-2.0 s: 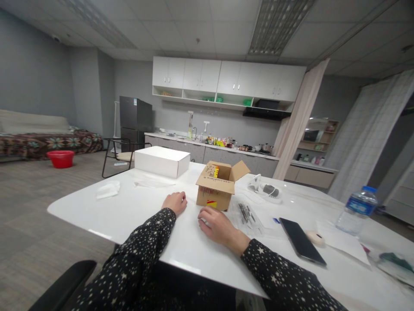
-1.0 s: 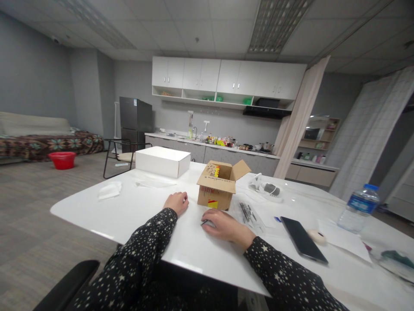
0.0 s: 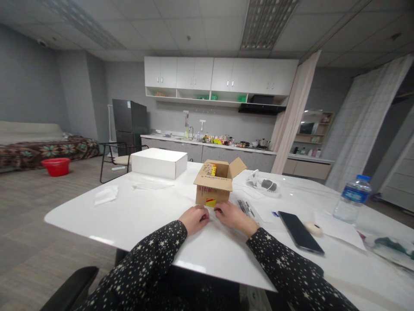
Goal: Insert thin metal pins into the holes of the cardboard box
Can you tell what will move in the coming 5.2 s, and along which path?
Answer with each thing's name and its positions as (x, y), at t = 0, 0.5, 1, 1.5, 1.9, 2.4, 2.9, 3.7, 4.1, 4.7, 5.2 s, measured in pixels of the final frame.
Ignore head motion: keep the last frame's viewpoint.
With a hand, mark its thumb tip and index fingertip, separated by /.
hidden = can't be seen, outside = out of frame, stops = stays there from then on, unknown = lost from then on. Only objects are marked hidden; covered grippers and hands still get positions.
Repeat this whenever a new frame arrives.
thin metal pin: hidden (208, 217) (206, 210) (206, 207) (209, 208) (209, 210) (210, 207) (242, 180) (239, 176) (234, 175) hidden
left hand: (208, 219)/(207, 222) (204, 216)/(203, 218) (204, 206)/(205, 207) (206, 205)/(209, 203) (208, 210)/(210, 207) (208, 213)/(207, 212) (208, 209)/(209, 210) (240, 181)/(241, 179) (239, 180)/(237, 180) (234, 179)/(233, 180) (233, 178)/(231, 179)

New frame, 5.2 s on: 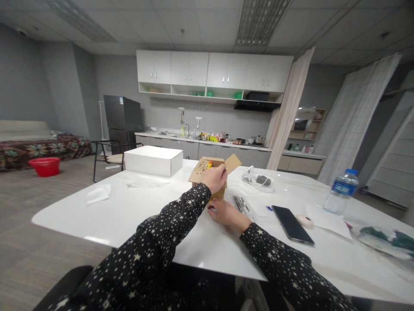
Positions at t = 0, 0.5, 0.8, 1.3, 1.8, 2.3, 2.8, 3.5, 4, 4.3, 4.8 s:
left hand: (226, 172)/(225, 174) (226, 172)/(226, 173) (226, 172)/(226, 173) (225, 173)/(226, 173) (226, 173)/(227, 175) (226, 173)/(227, 174) (223, 173)/(224, 173) (222, 173)/(228, 166) (223, 173)/(228, 166) (223, 173)/(228, 166) (224, 173)/(227, 170)

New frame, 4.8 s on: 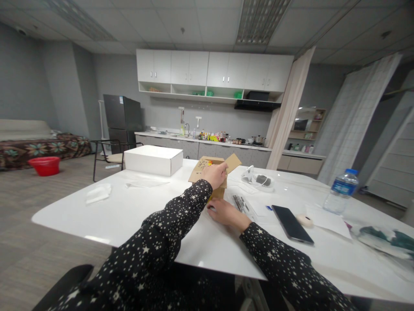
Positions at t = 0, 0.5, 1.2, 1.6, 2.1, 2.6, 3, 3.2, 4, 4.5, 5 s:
left hand: (224, 173)/(227, 169) (225, 174)/(226, 177) (229, 180)/(224, 181) (229, 182)/(227, 178) (223, 182)/(223, 176) (215, 180)/(217, 175) (211, 178)/(212, 176) (208, 177)/(207, 179) (201, 173)/(204, 176) stops

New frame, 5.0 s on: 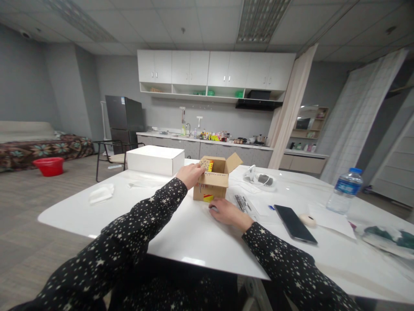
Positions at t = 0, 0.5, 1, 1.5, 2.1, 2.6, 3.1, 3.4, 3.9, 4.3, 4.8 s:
left hand: (200, 174)/(202, 175) (198, 173)/(205, 172) (199, 175)/(205, 172) (200, 173)/(202, 173) (199, 172)/(198, 171) (199, 170)/(199, 171) (198, 170)/(200, 167) (197, 169)/(199, 165) (201, 169)/(200, 169) (202, 170)/(199, 174) (203, 167)/(201, 173)

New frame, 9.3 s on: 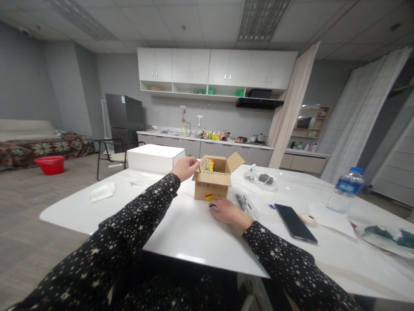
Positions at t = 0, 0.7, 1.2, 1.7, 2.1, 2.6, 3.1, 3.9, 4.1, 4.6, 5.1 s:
left hand: (200, 163)/(198, 169) (206, 162)/(205, 165) (204, 159)/(204, 162) (205, 158)/(204, 159) (202, 152)/(201, 154) (202, 161)/(202, 161) (186, 181)/(187, 181) (190, 213)/(195, 213) stops

